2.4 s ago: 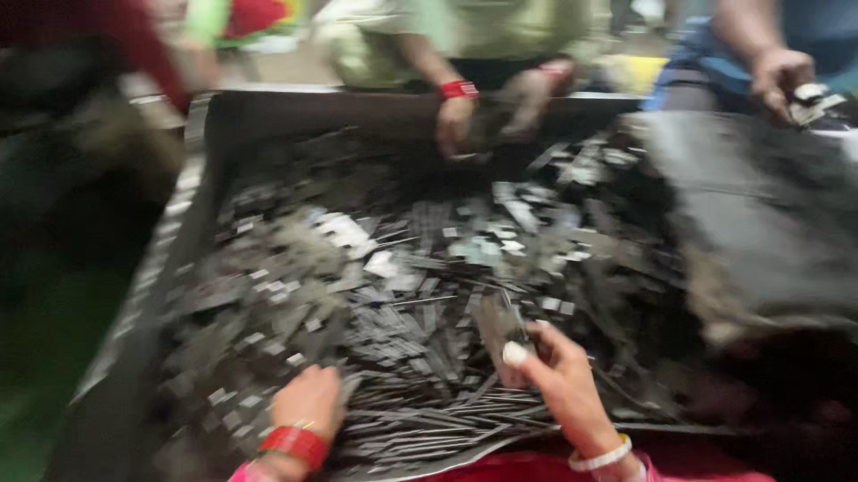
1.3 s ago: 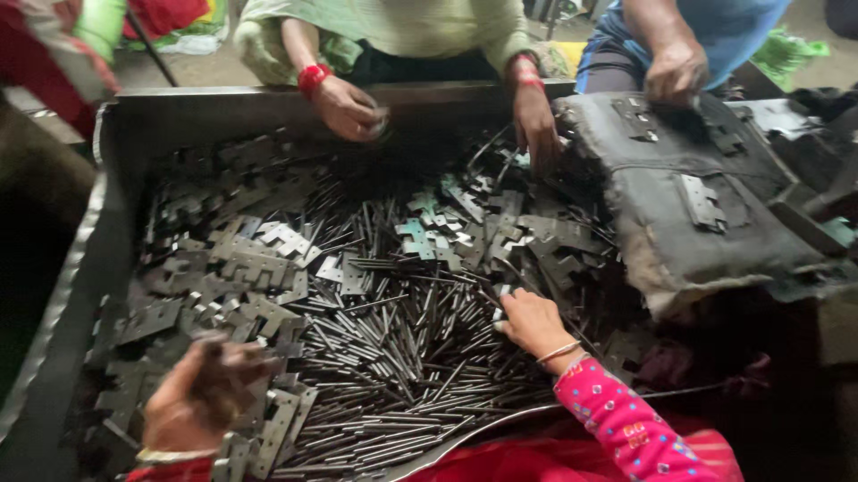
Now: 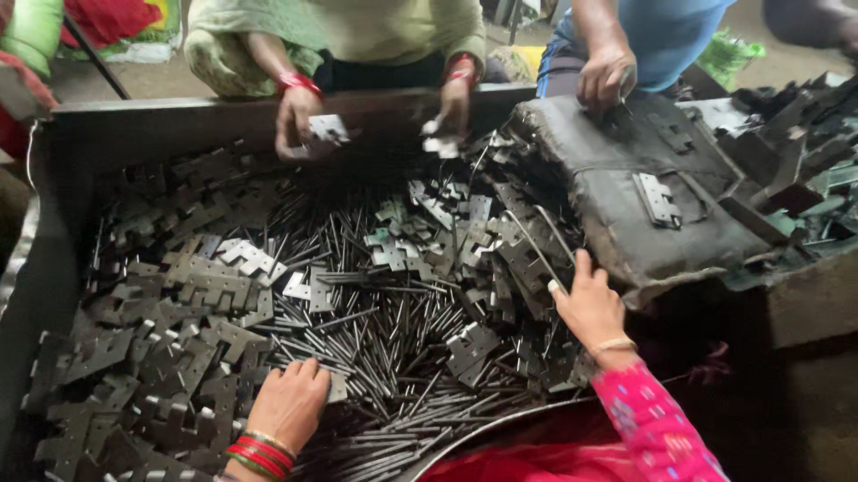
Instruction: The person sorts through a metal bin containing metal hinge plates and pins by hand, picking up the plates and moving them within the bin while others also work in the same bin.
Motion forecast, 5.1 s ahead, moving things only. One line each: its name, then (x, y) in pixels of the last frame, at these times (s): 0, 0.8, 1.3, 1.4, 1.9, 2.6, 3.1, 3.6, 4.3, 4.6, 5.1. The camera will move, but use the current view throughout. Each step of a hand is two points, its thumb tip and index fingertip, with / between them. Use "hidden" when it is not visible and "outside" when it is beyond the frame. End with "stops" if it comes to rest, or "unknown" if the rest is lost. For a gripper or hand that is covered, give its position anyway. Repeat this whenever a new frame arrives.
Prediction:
U-shaped metal rod: (543, 248) (493, 373) (500, 250) (495, 254) (361, 345) (432, 412) (500, 291) (528, 307) stops
metal hinge plate: (328, 386) (339, 388) (284, 351) (263, 341) (228, 365) (209, 351) (246, 347) (247, 360) (305, 369) (307, 372) (337, 389)
metal hinge plate: hidden hidden hidden hidden hidden hidden hidden (425, 377) (430, 371) (435, 362) (375, 369)
left hand: (313, 397)/(320, 383) (326, 400)/(334, 384) (311, 356)/(314, 356) (286, 342)/(296, 347) (233, 338)/(242, 332) (226, 334)/(224, 329) (262, 331)/(281, 329) (265, 341)/(280, 332) (313, 345)/(332, 337) (313, 348)/(332, 340) (320, 350)/(354, 354)
right hand: (551, 286)/(583, 256) (544, 419)/(552, 358) (502, 284)/(522, 254) (503, 298)/(519, 262) (401, 379)/(398, 320) (488, 425)/(449, 381) (524, 344)/(521, 290) (417, 392)/(444, 367) (424, 383)/(442, 365) (421, 365)/(433, 355) (373, 352)/(378, 348)

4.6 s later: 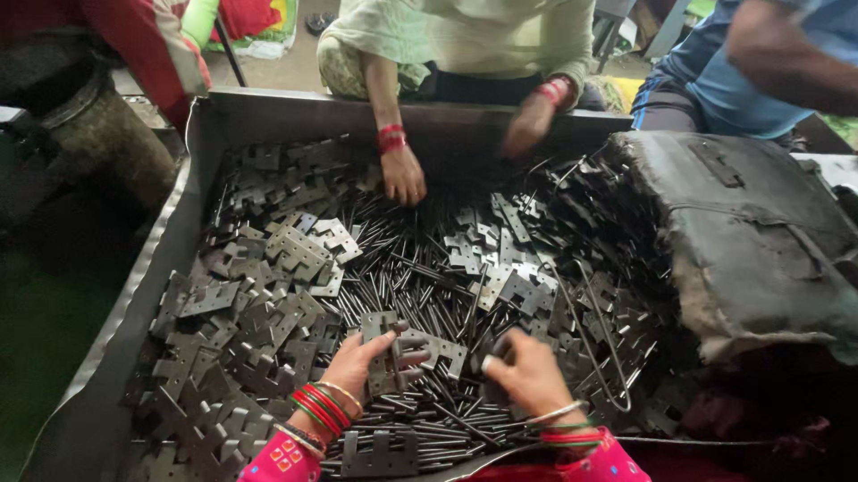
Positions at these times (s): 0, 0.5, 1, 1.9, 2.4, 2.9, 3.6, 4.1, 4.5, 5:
metal hinge plate: (382, 351) (406, 372) (638, 223) (732, 236) hidden hidden hidden hidden hidden hidden
metal hinge plate: (497, 368) (447, 360) (654, 221) (744, 240) hidden hidden hidden hidden hidden hidden
metal hinge plate: hidden hidden (444, 357) (397, 310) (424, 335) (456, 345) (421, 357) (672, 228) (734, 235) (734, 235)
metal hinge plate: hidden hidden hidden (528, 349) (525, 338) (540, 339) (450, 349) (690, 227) (752, 238) (752, 238)
metal hinge plate: hidden hidden hidden hidden hidden (371, 344) (371, 344) (395, 344) (390, 329) (369, 282)
left hand: (389, 330)/(405, 327) (395, 333)/(423, 344) (436, 367)/(439, 338) (407, 324)/(398, 317) (429, 339)/(436, 337) (464, 376)/(464, 375) (402, 317)/(433, 320) (385, 361)/(386, 331) (386, 335)/(378, 334) (354, 310)/(354, 283)
right hand: (481, 369)/(493, 362) (445, 344)/(448, 342) (657, 237)/(662, 237) (512, 354)/(545, 356) (530, 350)/(535, 347) (533, 341)/(537, 335) (451, 370)/(451, 352) (682, 241)/(690, 237) (688, 257)/(722, 248) (508, 390)/(525, 373)

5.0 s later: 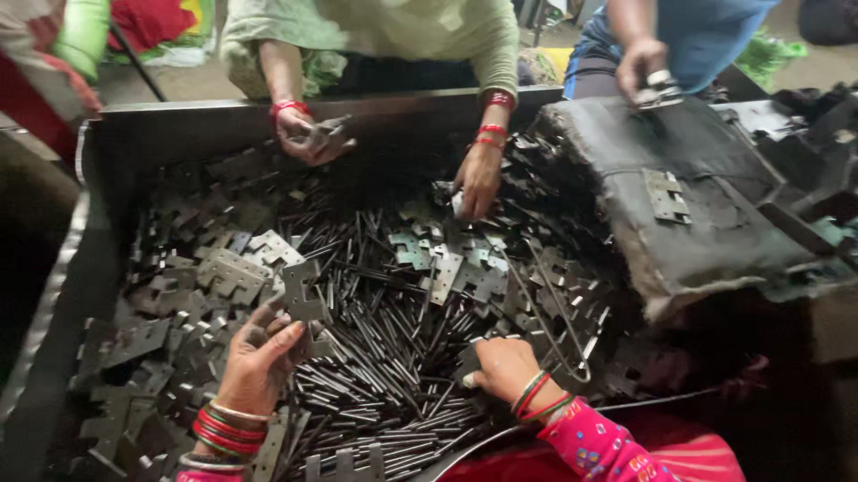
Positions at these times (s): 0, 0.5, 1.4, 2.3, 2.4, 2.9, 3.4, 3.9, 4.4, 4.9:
metal hinge plate: (304, 295) (394, 363) (370, 352) (485, 284) (542, 208) (669, 187) (669, 187) hidden hidden hidden
metal hinge plate: (471, 361) (498, 327) (403, 327) (495, 282) (556, 205) (681, 188) (681, 188) hidden hidden hidden
metal hinge plate: hidden hidden hidden hidden hidden (380, 383) (305, 381) (331, 360) (357, 340) (381, 321)
left hand: (293, 327)/(291, 298) (406, 366)/(403, 359) (358, 320)/(381, 324) (368, 476)/(368, 430) (362, 461)/(369, 423) (372, 390)/(373, 387) (297, 328)/(330, 330) (400, 404)/(426, 369) (407, 399)/(433, 369) (396, 341)/(402, 319)
right hand: (472, 376)/(487, 356) (516, 320)/(511, 313) (405, 340)/(410, 324) (502, 294)/(505, 287) (560, 239)/(569, 236) (613, 219)/(638, 208) (477, 378)/(490, 348) (491, 323)/(494, 324) (478, 376)/(479, 352) (479, 367)/(481, 344)

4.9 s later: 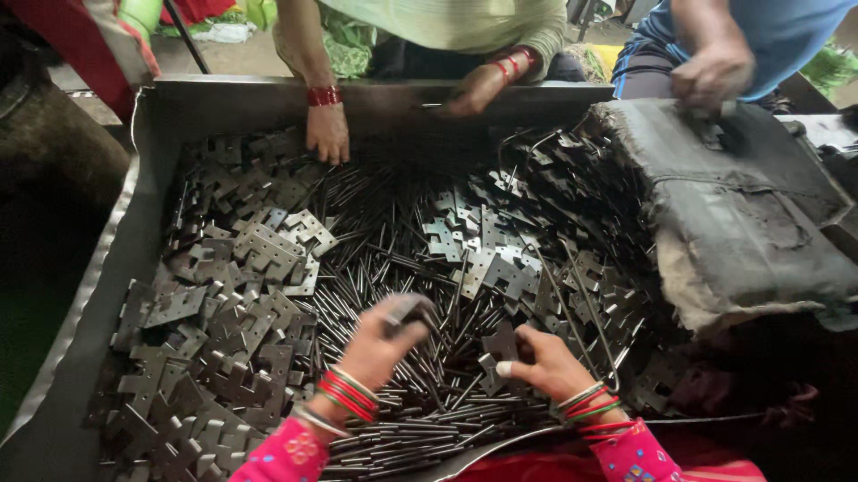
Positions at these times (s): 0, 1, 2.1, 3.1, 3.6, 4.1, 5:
metal hinge plate: (409, 315) (400, 355) (428, 338) (261, 278) outside hidden hidden
metal hinge plate: (500, 353) (427, 351) (433, 372) (452, 369) hidden hidden (455, 353)
left hand: (423, 336)/(430, 315) (381, 309)/(410, 314) (418, 332)/(419, 325) (242, 271)/(247, 272) outside (67, 220)/(61, 212) (244, 357)/(233, 357)
right hand: (501, 370)/(505, 347) (432, 354)/(428, 349) (449, 340)/(427, 345) (459, 346)/(449, 344) unknown

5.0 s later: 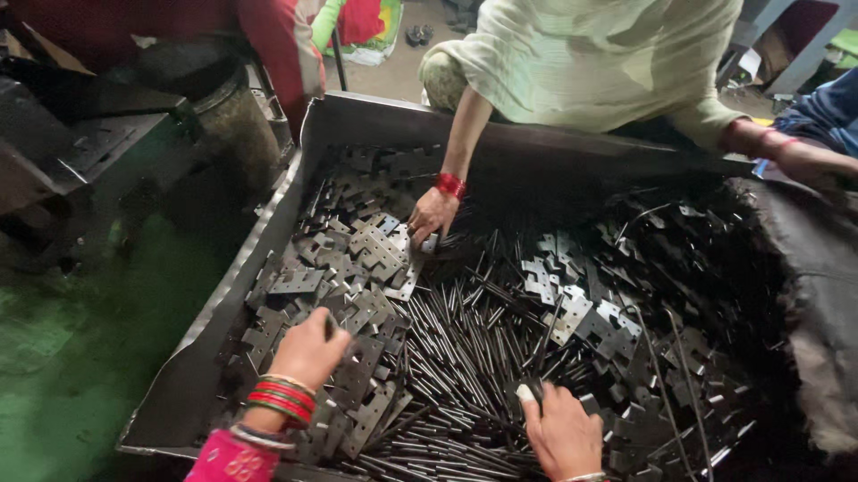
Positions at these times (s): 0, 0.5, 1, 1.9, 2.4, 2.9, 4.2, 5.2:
metal hinge plate: (532, 391) (543, 392) (539, 399) (541, 370) (486, 399) (484, 410) (525, 405) outside
metal hinge plate: (330, 325) (317, 326) (518, 427) (451, 371) (456, 399) (463, 409) (513, 408) outside
left hand: (344, 339)/(334, 336) (303, 300)/(313, 303) (502, 422)/(500, 415) (461, 344)/(476, 353) (423, 338)/(481, 374) (418, 350)/(481, 382) (387, 354)/(365, 348) (461, 378)/(465, 381)
right hand: (525, 395)/(539, 399) (552, 397)/(560, 392) (554, 409)/(565, 401) (557, 398)/(556, 388) (455, 455)/(477, 426) (468, 451)/(476, 422) (537, 414)/(532, 400) (623, 362)/(641, 351)

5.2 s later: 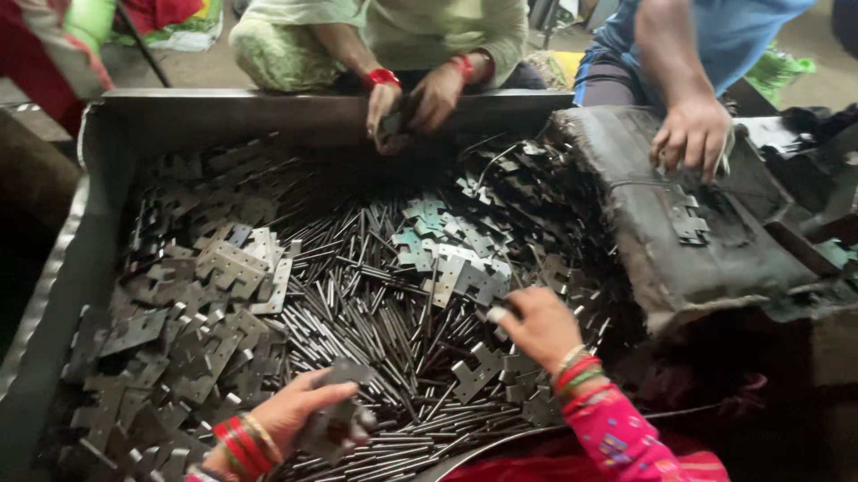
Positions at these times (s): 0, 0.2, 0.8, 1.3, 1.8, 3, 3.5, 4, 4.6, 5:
metal hinge plate: (335, 408) (315, 386) (343, 378) (340, 377) (330, 354) (348, 373) (390, 368) (441, 325) (658, 205) (662, 208)
metal hinge plate: (480, 284) (477, 287) (460, 325) (448, 342) (448, 346) (366, 367) (406, 360) (455, 323) (675, 205) (674, 211)
metal hinge plate: hidden hidden hidden hidden hidden hidden (276, 387) (226, 361) (216, 365) (261, 408)
left hand: (348, 378)/(358, 377) (308, 351)/(323, 358) (329, 389)/(334, 380) (336, 394)/(337, 377) (348, 361)/(345, 348) (335, 326)/(368, 336) (293, 419)/(264, 402) (243, 362)/(233, 356) (216, 369)/(223, 361) (234, 352)/(281, 367)
right hand: (502, 308)/(515, 292) (480, 311)/(493, 280) (468, 338)/(481, 326) (469, 358)/(468, 357) (468, 360)/(467, 361) (375, 385)/(372, 369) (414, 377)/(410, 365) (460, 339)/(461, 323) (643, 215)/(681, 207) (442, 345)/(462, 329)

